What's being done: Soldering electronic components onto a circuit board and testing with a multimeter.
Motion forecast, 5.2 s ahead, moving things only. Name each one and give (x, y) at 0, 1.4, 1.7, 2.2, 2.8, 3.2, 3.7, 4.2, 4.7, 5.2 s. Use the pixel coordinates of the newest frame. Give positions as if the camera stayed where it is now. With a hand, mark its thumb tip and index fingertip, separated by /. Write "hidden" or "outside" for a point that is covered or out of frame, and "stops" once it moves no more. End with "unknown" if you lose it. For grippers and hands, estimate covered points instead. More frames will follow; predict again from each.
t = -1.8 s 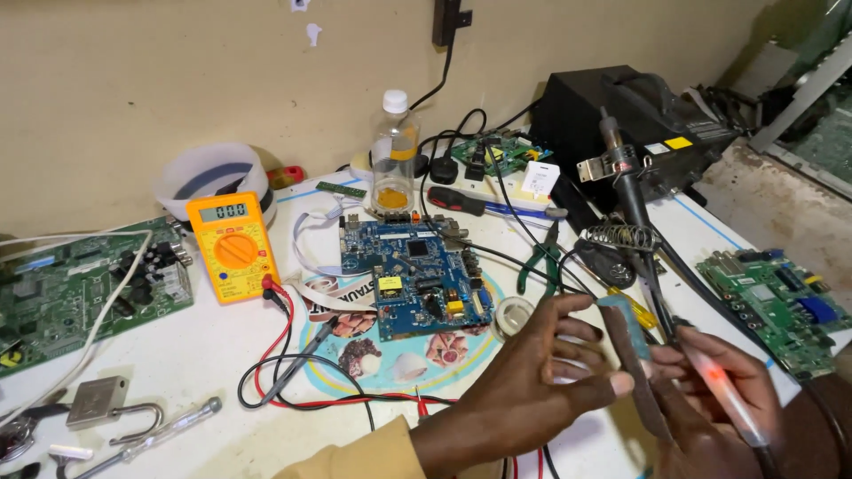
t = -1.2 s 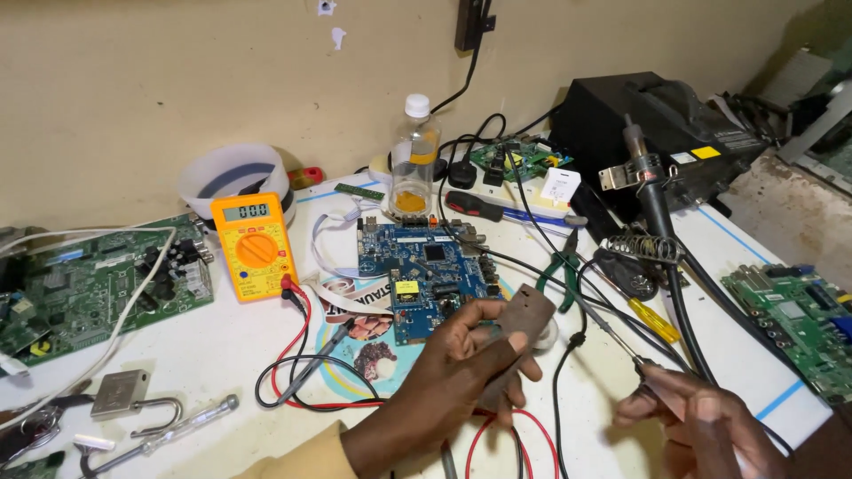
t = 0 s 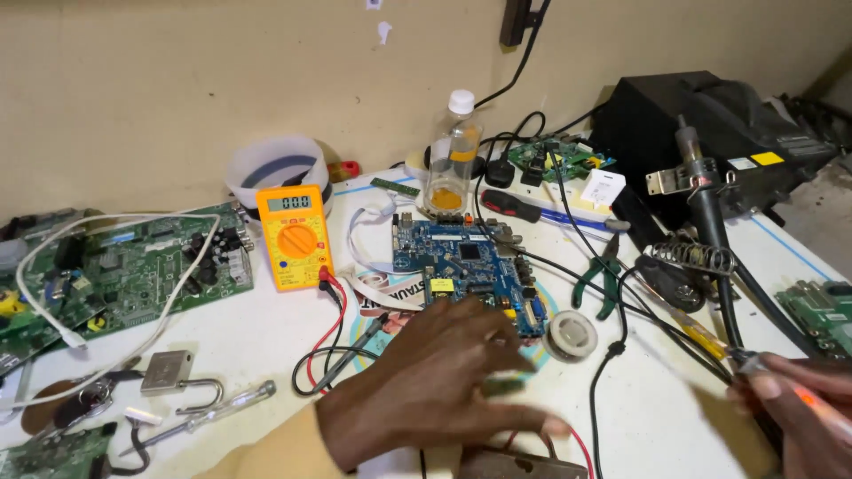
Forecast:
soldering iron with clear handle: (756, 369) (623, 316) (618, 340) (601, 335) (614, 338) (617, 340) (612, 318) (595, 336) (590, 334) (584, 334)
white spool of solder wire: (571, 334) (417, 355) (416, 351) (433, 319) (436, 312) (431, 313) (424, 316) (427, 318) (422, 318) (419, 315)
left hand: (556, 438)/(525, 383) (453, 337)/(445, 342) (451, 336)/(442, 346) (467, 310)/(462, 318) (475, 304)/(464, 315) (471, 307)/(462, 319) (458, 307)/(450, 321) (455, 309)/(454, 321) (454, 311)/(451, 324) (449, 306)/(448, 318)
right hand: (759, 376)/(760, 344) (624, 336)/(631, 299) (632, 339)/(630, 338) (613, 326)/(625, 343) (625, 323)/(634, 345) (629, 323)/(641, 344) (614, 331)/(619, 308) (610, 329)/(620, 341) (603, 331)/(604, 338) (598, 331)/(592, 334)

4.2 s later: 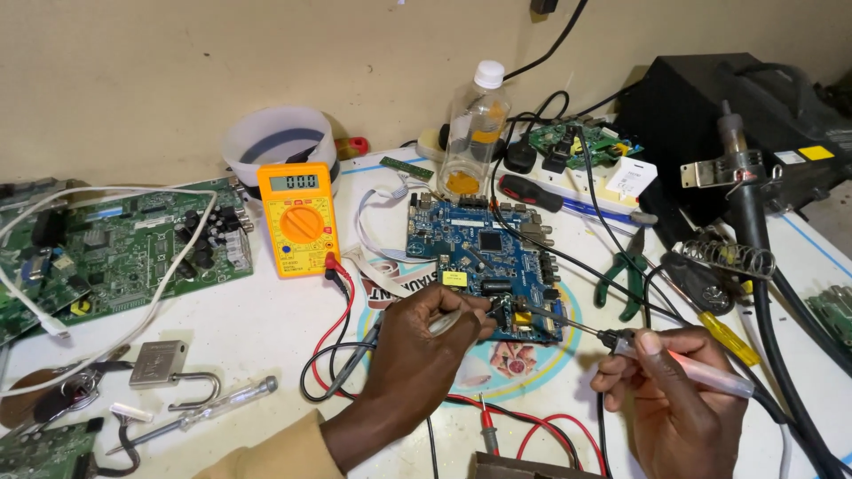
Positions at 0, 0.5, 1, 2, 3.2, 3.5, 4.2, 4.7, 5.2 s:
soldering iron with clear handle: (628, 346) (622, 344) (615, 343) (626, 347) (616, 347) (617, 346) (630, 348) (633, 350) (603, 353)
left hand: (476, 312)/(474, 325) (477, 315)/(472, 328) (470, 308)/(469, 321) (484, 310)/(477, 316) (494, 312)/(486, 307) (488, 314)/(487, 309) (492, 322)/(487, 317) (491, 316)/(510, 303) (476, 310)/(483, 295)
right hand: (646, 340)/(656, 353) (638, 341)/(637, 348) (632, 341)/(623, 342) (645, 349)/(634, 338) (634, 340)/(641, 355) (636, 337)/(642, 352) (648, 342)/(659, 357) (652, 346)/(653, 358) (614, 364)/(608, 345)

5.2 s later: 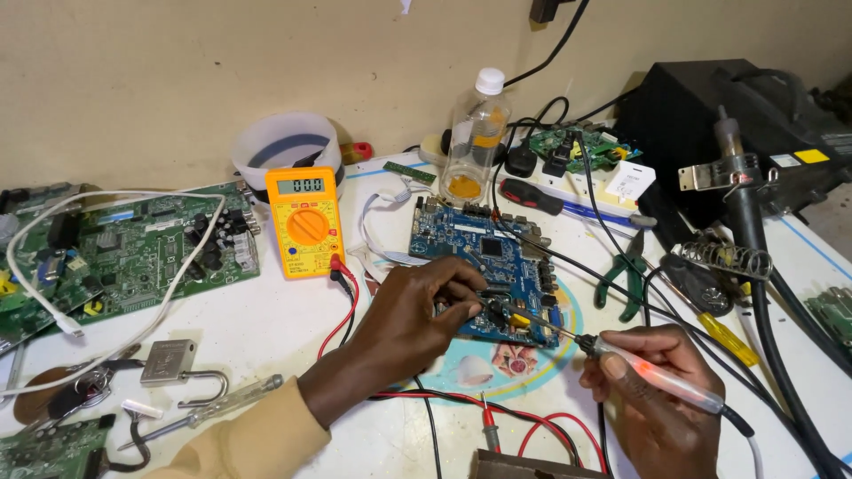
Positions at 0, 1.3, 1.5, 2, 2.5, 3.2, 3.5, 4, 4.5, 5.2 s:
soldering iron with clear handle: (603, 350) (604, 355) (606, 358) (585, 375) (581, 379) (563, 374) (563, 375) (564, 373) (603, 340) (619, 346)
left hand: (479, 308)/(485, 294) (473, 311)/(482, 311) (480, 316)/(486, 316) (470, 307)/(475, 306) (471, 306)/(474, 301) (471, 305)/(473, 299) (473, 305)/(475, 299) (471, 301)/(475, 293) (487, 297)/(490, 291) (383, 184)/(391, 167)
right hand: (614, 361)/(608, 343) (613, 366)/(613, 347) (614, 372)/(616, 346) (584, 389)/(593, 366) (579, 393)/(594, 368) (554, 391)/(570, 368) (554, 392)/(567, 368) (558, 387)/(571, 367) (594, 353)/(612, 326) (607, 353)/(605, 331)

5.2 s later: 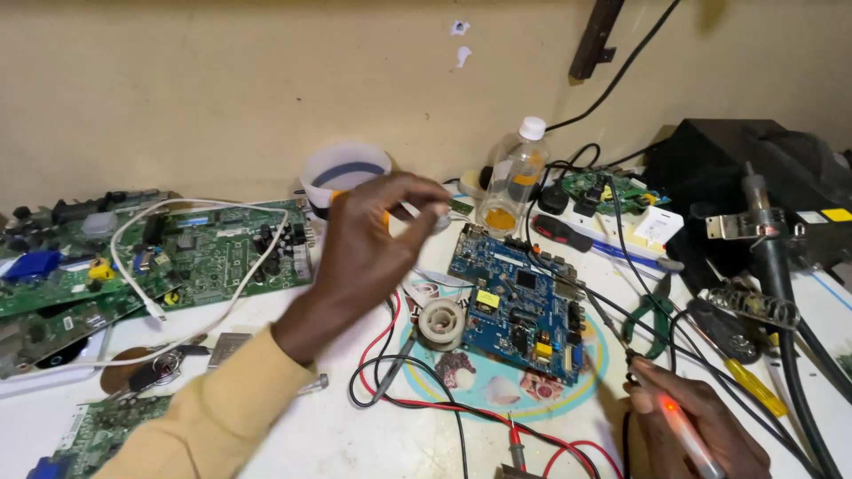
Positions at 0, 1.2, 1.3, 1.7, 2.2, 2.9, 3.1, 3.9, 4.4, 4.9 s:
soldering iron with clear handle: (647, 375) (629, 378) (631, 379) (633, 381) stops
left hand: (444, 211)/(453, 197) (448, 335)/(469, 315) (454, 338)/(471, 308) (514, 370)/(516, 330) (523, 345)/(536, 346) (527, 364)/(529, 353) (528, 372)/(540, 350) (503, 359)/(535, 362) (513, 369)/(541, 365) (510, 316)/(518, 293)
right hand: (636, 380)/(634, 361) (618, 383)/(620, 367) (622, 382)/(627, 364) (625, 382)/(626, 367) (627, 385)/(631, 367) (630, 385)/(633, 367) (632, 383)/(634, 366) stops

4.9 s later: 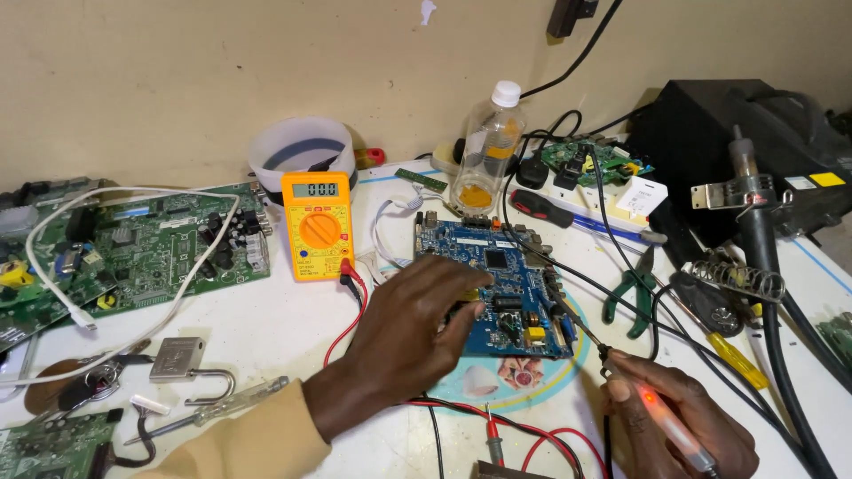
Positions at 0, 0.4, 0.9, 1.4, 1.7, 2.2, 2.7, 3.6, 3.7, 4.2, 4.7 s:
soldering iron with clear handle: (620, 369) (621, 369) (635, 362) (670, 362) (687, 358) (682, 339) (679, 341) (662, 279) (660, 285) (711, 270) (715, 270)
blue circuit board: (493, 283) (495, 282) (497, 282) (507, 298) (518, 305) (542, 297) (550, 324) (533, 309) (534, 311) (544, 311) (544, 307)
left hand: (481, 306)/(490, 279) (479, 273)/(448, 292) (437, 262)/(415, 224) (454, 277)/(439, 235) (451, 313)/(443, 236) (477, 331)/(467, 241) (480, 297)/(471, 289) (462, 267)/(477, 262) (465, 274)/(479, 261) stops
right hand: (615, 369)/(618, 353) (614, 375)/(618, 355) (623, 374)/(627, 349) (665, 378)/(669, 354) (679, 362)/(686, 336) (604, 361)/(658, 306) (612, 384)/(669, 316) (617, 307)/(652, 264) (614, 312)/(653, 270) (632, 313)/(713, 255) (634, 316)/(715, 255)

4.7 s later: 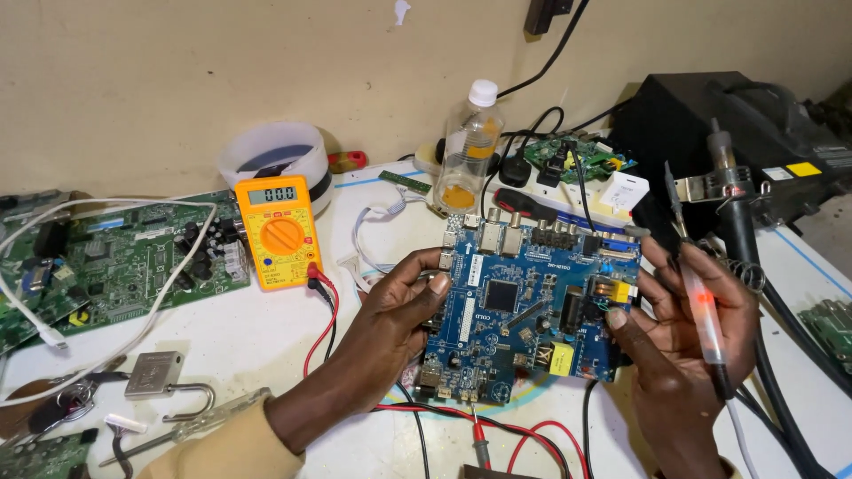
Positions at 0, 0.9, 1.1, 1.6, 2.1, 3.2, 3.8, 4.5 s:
soldering iron with clear handle: (692, 266) (683, 270) (672, 273) (627, 284) (635, 296) (557, 315) (558, 323) (534, 333)
white spool of solder wire: hidden hidden hidden hidden hidden (479, 341) (475, 353) (440, 346)
blue circuit board: (526, 309) (518, 320) (526, 329) (508, 341) (516, 341) (525, 315) stops
left hand: (446, 275)/(462, 259) (452, 285)/(469, 268) (438, 287)/(449, 255) (412, 314)/(411, 304) (401, 254)/(414, 251) (523, 330)/(521, 321) (500, 365)/(489, 354) (464, 353)/(462, 352)
right hand: (615, 315)/(692, 251) (612, 311)/(683, 253) (613, 309)/(668, 254) (601, 316)/(613, 266) (599, 313)/(620, 281) (528, 353)/(543, 309) (531, 356)/(538, 328) (505, 387)/(512, 330)

